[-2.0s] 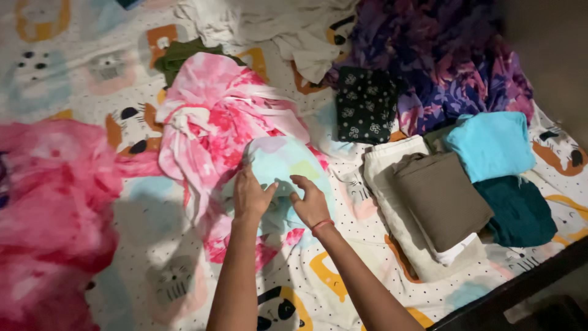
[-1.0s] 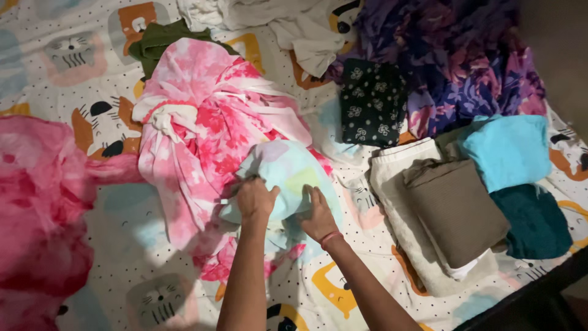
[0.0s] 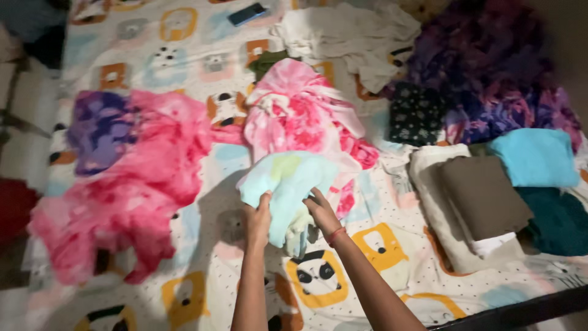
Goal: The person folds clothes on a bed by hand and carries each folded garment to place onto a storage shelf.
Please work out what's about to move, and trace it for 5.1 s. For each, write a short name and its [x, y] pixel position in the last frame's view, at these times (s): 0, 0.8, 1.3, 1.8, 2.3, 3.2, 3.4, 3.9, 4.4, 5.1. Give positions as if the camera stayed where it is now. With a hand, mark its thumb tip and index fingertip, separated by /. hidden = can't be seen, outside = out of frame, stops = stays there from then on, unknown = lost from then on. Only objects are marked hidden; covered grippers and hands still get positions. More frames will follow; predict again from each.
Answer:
light blue patterned cloth: [288, 193] [229, 230] [243, 226] [238, 228] [240, 227] [224, 228] [222, 230] [228, 236] [201, 215] [216, 220]
left hand: [267, 193]/[265, 189] [259, 240]/[243, 232] [241, 238]/[245, 235] [235, 232]/[233, 229] [238, 248]/[210, 223] [203, 230]/[200, 232] [211, 231]/[201, 221] [203, 232]/[201, 234] [154, 196]/[144, 200] [200, 246]/[194, 250]
right hand: [305, 201]/[306, 189] [282, 230]/[288, 222] [244, 243]/[253, 207] [254, 221]/[247, 206] [253, 218]/[251, 208] [190, 263]/[189, 235] [240, 222]/[248, 212] [249, 208]/[254, 209] [225, 166]/[240, 163] [227, 256]/[250, 239]

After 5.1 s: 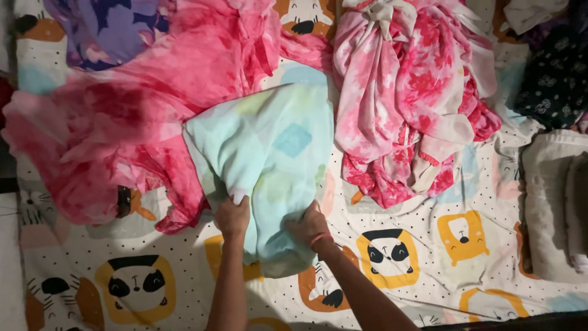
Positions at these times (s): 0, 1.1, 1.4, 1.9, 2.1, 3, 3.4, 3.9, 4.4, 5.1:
light blue patterned cloth: [268, 170] [270, 176] [259, 170] [257, 157] [258, 158] [251, 169] [211, 262] outside outside outside
left hand: [246, 198]/[234, 199] [316, 254]/[295, 223] [296, 234]/[282, 202] [252, 184]/[249, 189] [270, 187]/[259, 192] [255, 210]/[252, 205] [246, 237]/[246, 232] outside/[235, 311] outside/[245, 318] outside
right hand: [285, 222]/[309, 202] [321, 221]/[343, 227] [309, 206]/[309, 201] [319, 189]/[315, 188] [294, 186]/[298, 181] [312, 188]/[298, 161] [284, 311]/[244, 215] outside/[279, 315] outside outside/[466, 315]

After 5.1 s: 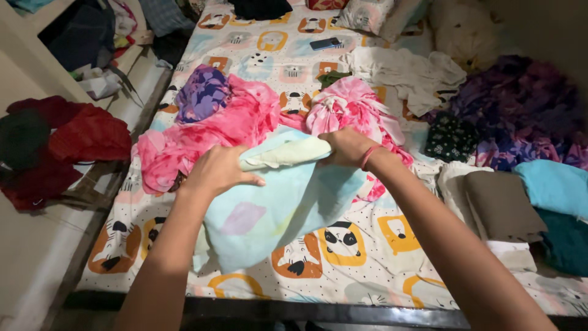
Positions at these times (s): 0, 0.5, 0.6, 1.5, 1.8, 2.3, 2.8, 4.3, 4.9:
light blue patterned cloth: [276, 193] [277, 155] [275, 144] [279, 201] [278, 198] [277, 183] [276, 176] [280, 185] [285, 189]
left hand: [261, 185]/[247, 159] [236, 133]/[245, 127] [232, 122]/[242, 117] [254, 250]/[260, 245] [250, 237]/[254, 225] [244, 184]/[249, 173] [285, 176]/[283, 160] [285, 184]/[274, 150] [283, 179]/[270, 180]
right hand: [322, 166]/[321, 149] [330, 132]/[323, 126] [329, 125]/[323, 119] [321, 243]/[316, 237] [324, 227]/[315, 217] [311, 179]/[307, 162] [292, 185]/[291, 167] [289, 210]/[283, 227] [292, 199]/[288, 206]

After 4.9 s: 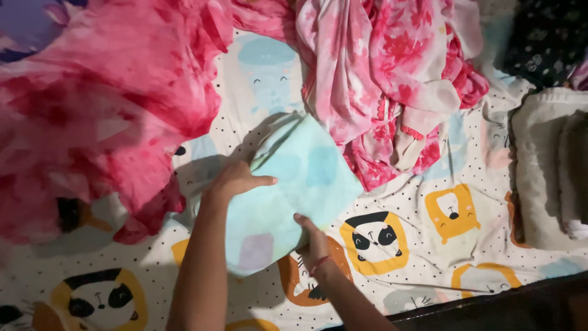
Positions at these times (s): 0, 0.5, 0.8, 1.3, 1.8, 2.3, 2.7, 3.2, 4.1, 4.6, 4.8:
light blue patterned cloth: [280, 193] [272, 155] [258, 71] [283, 189] [281, 189] [269, 178] [274, 166] [274, 165] [273, 167] stops
left hand: [275, 183]/[251, 176] [244, 141]/[235, 140] [224, 131]/[217, 129] [265, 237]/[247, 224] [265, 200]/[253, 211] [301, 172]/[275, 144] [283, 162]/[274, 138] [282, 158]/[272, 137] [281, 158]/[271, 138] [281, 155]/[270, 135] [284, 160]/[261, 136]
right hand: [298, 215]/[291, 216] [315, 149]/[327, 140] [319, 125]/[344, 91] [324, 226]/[323, 211] [313, 174]/[336, 163] [303, 144]/[325, 123] [287, 166]/[284, 141] [288, 163]/[283, 138] [289, 165]/[289, 136] [289, 161]/[292, 130] [291, 164]/[308, 129]

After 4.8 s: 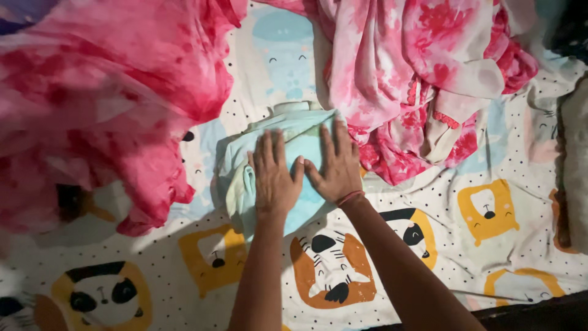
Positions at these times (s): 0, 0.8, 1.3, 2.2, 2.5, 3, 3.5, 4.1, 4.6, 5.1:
light blue patterned cloth: [285, 167] [289, 183] [294, 212] outside outside outside outside outside hidden hidden
left hand: [299, 158]/[276, 131] [267, 188]/[248, 186] [261, 213]/[247, 203] outside outside unknown
right hand: [306, 162]/[327, 126] [309, 178]/[344, 161] [333, 196]/[337, 189] outside/[516, 312] outside unknown

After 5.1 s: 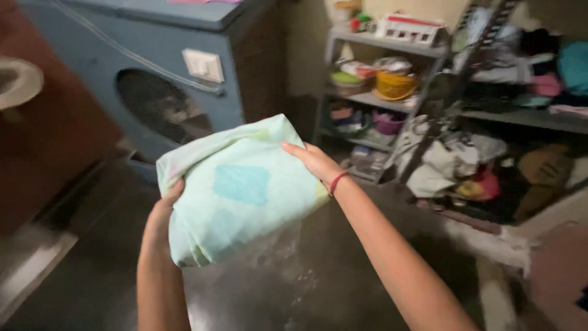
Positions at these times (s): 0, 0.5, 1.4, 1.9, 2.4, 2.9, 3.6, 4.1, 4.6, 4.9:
light blue patterned cloth: [239, 188] [401, 139] outside outside outside outside outside outside outside outside
left hand: [182, 183]/[199, 181] [354, 114]/[363, 117] outside outside outside outside outside outside outside outside
right hand: [285, 146]/[278, 149] [491, 133]/[469, 130] outside outside outside outside outside outside outside outside

